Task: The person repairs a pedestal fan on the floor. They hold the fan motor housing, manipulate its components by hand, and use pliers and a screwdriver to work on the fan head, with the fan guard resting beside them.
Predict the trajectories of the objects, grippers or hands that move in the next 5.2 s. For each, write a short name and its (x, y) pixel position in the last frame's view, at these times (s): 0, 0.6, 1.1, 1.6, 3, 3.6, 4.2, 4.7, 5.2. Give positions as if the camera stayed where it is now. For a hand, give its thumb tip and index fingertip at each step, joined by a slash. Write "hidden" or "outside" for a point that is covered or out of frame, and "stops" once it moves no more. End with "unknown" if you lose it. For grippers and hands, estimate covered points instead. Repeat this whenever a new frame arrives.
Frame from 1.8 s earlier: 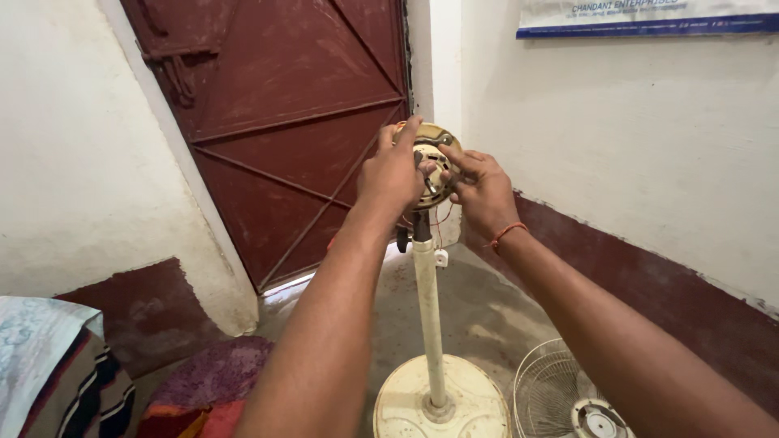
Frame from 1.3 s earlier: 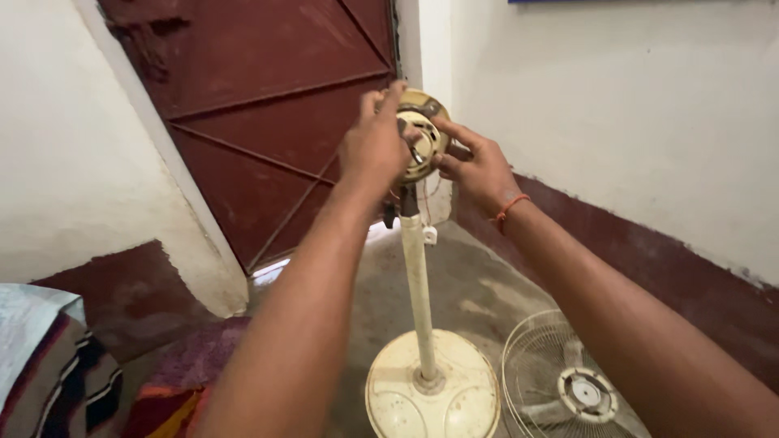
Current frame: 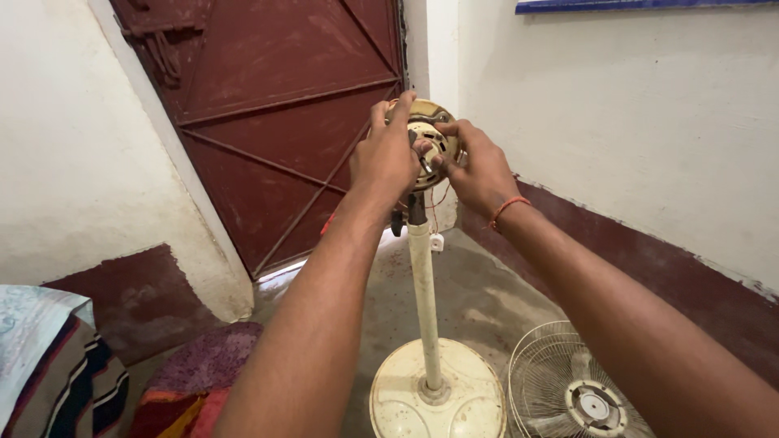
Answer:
cream pedestal fan motor head: (421, 144) (423, 144) (423, 143) (415, 146) (413, 163) (415, 163) (417, 167) (437, 182) (452, 178)
red-handled pliers: (330, 223) (328, 225) (334, 227) (340, 229) (343, 250) (340, 251) (341, 257) (344, 274) (371, 278)
left hand: (424, 145)/(410, 91) (422, 149)/(409, 92) (419, 152)/(389, 90) (423, 182)/(397, 122) (416, 205)/(395, 152) (409, 207)/(395, 155) (412, 215)/(399, 164) (456, 242)/(422, 178) (481, 239)/(453, 174)
right hand: (432, 159)/(442, 129) (434, 162)/(446, 127) (433, 164)/(451, 111) (442, 193)/(457, 134) (436, 214)/(458, 168) (438, 212)/(462, 166) (447, 222)/(469, 173) (473, 243)/(493, 185) (503, 247)/(514, 187)

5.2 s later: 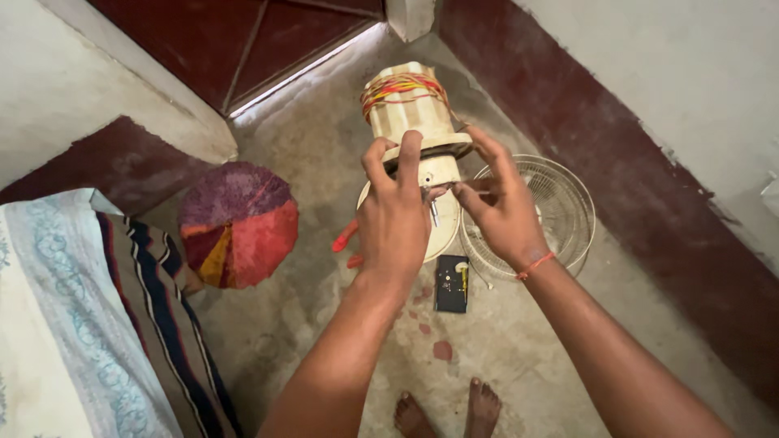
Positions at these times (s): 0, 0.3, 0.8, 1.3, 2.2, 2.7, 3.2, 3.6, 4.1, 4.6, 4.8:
cream pedestal fan motor head: (414, 124) (414, 134) (420, 144) (420, 142) (385, 112) (389, 107) (381, 87) (379, 75) (379, 83) stops
red-handled pliers: (351, 240) (349, 248) (356, 258) (353, 260) (339, 239) (331, 228) (321, 204) (314, 187) (311, 194) (313, 209) (311, 211)
left hand: (435, 188)/(413, 137) (433, 200)/(413, 148) (439, 210)/(420, 161) (436, 211)/(417, 158) (404, 172)/(373, 113) (409, 163)/(378, 104) (389, 144)/(368, 81) (400, 131)/(365, 64) (398, 147)/(358, 61) (392, 150)/(331, 80) (391, 151)/(327, 81)
right hand: (452, 193)/(471, 131) (460, 198)/(471, 139) (462, 200)/(475, 147) (482, 208)/(497, 173) (482, 263)/(488, 235) (459, 216)/(472, 176) (409, 145)/(408, 74) (413, 128)/(409, 61) (412, 143)/(443, 67) (411, 148)/(444, 75) (411, 150)/(443, 75)

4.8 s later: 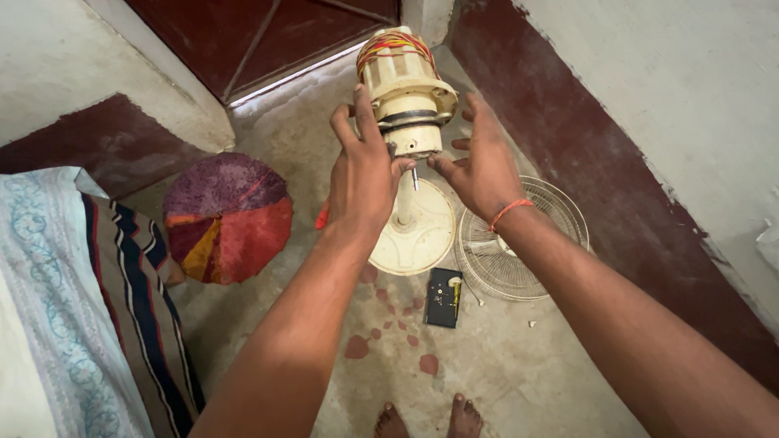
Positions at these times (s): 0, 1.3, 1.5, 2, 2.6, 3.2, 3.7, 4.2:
red-handled pliers: (324, 215) (435, 294) (441, 287) (450, 297) (428, 309) (423, 295) stops
left hand: (411, 162)/(356, 85) (428, 255)/(438, 250) (419, 241)/(435, 235) (423, 248)/(446, 239) (430, 277)/(438, 271) (439, 274)/(442, 268) (438, 277)/(439, 271) (433, 276)/(434, 271)
right hand: (430, 163)/(471, 92) (453, 296)/(445, 307) (511, 252)/(484, 246) (594, 253)/(507, 225) (488, 272)/(478, 257) (456, 275)/(449, 265) (453, 282)/(450, 275) (450, 288)/(447, 283)

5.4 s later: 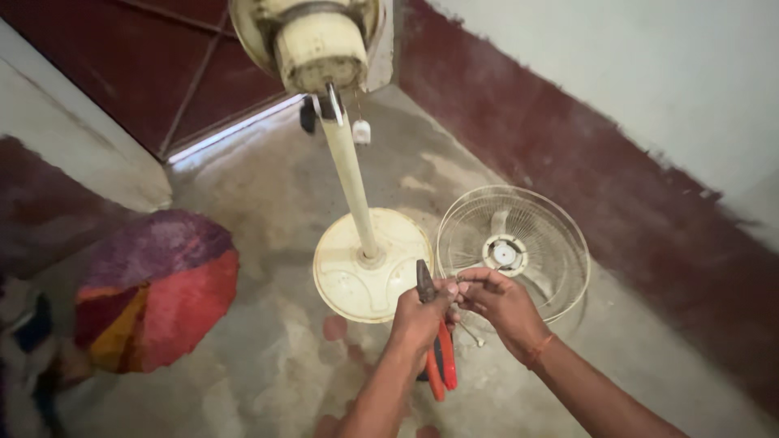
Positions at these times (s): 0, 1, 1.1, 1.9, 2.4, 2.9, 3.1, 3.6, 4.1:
red-handled pliers: (436, 331) (401, 174) (387, 167) (342, 109) (355, 92) (350, 76) (344, 70) stops
thin metal screw: (459, 283) (444, 83) (428, 58) outside outside outside outside outside hidden
left hand: (454, 288)/(458, 289) (434, 94)/(436, 100) (417, 76)/(419, 90) (380, 27)/(383, 51) (398, 6)/(399, 33) outside/(395, 15) outside/(392, 10) outside/(396, 11) outside/(401, 12)
right hand: (466, 285)/(459, 280) (455, 70)/(459, 103) (441, 48)/(446, 81) outside/(403, 15) outside/(419, 16) outside outside outside outside

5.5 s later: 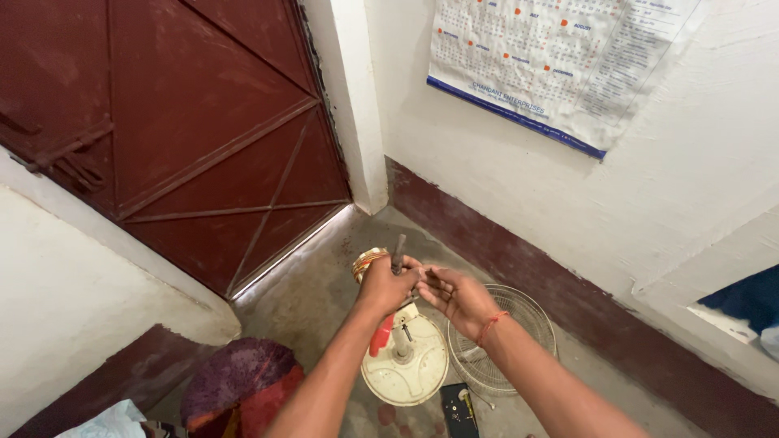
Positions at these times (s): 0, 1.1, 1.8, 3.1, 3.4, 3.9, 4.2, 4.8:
cream pedestal fan motor head: (381, 287) (381, 287) (381, 287) (381, 273) (375, 272) (380, 278) stops
red-handled pliers: (387, 304) (398, 266) (381, 300) (400, 267) stops
left hand: (420, 272)/(421, 271) (416, 273)/(414, 269) (411, 277)/(411, 278) (399, 279)/(401, 279) (402, 280)/(401, 277) (398, 280)/(395, 278) stops
right hand: (439, 271)/(425, 272) (434, 272)/(424, 269) (435, 283)/(431, 288) (382, 347)/(418, 326) (384, 344)/(422, 327) (379, 334)/(414, 325) (372, 332)/(405, 325) (372, 331)/(408, 323)

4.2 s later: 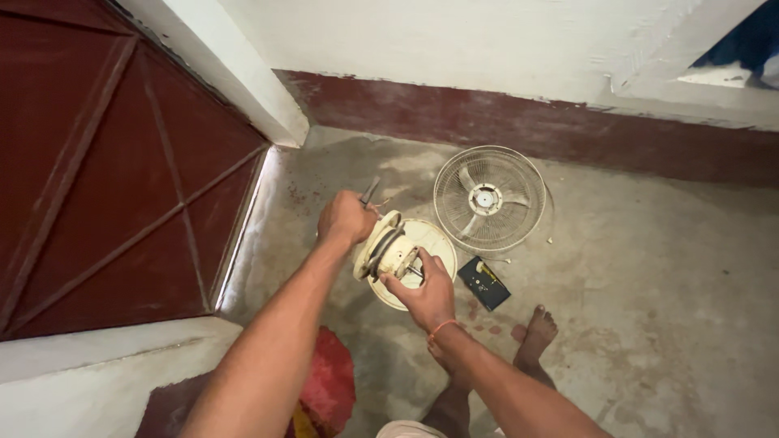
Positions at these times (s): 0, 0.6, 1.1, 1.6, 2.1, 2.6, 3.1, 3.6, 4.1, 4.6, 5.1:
red-handled pliers: (368, 195) (370, 195) (371, 197) (354, 234) (360, 236) stops
thin metal screw: hidden hidden hidden hidden hidden (444, 234) (436, 234) (417, 239) (414, 227) (404, 222) (407, 224)
left hand: (373, 209)/(368, 209) (375, 210)/(367, 210) (380, 212)/(368, 213) (392, 227)/(373, 219) (393, 226)/(378, 216) (396, 225)/(380, 215) stops
right hand: (383, 278)/(410, 250) (381, 277)/(411, 246) (380, 278)/(414, 239) (379, 277)/(414, 238) (452, 242)/(435, 232) (452, 236)/(435, 221) (446, 231)/(437, 228) (439, 234)/(428, 226) (423, 224)/(418, 223) (411, 223)/(406, 221) (412, 223)/(411, 226)

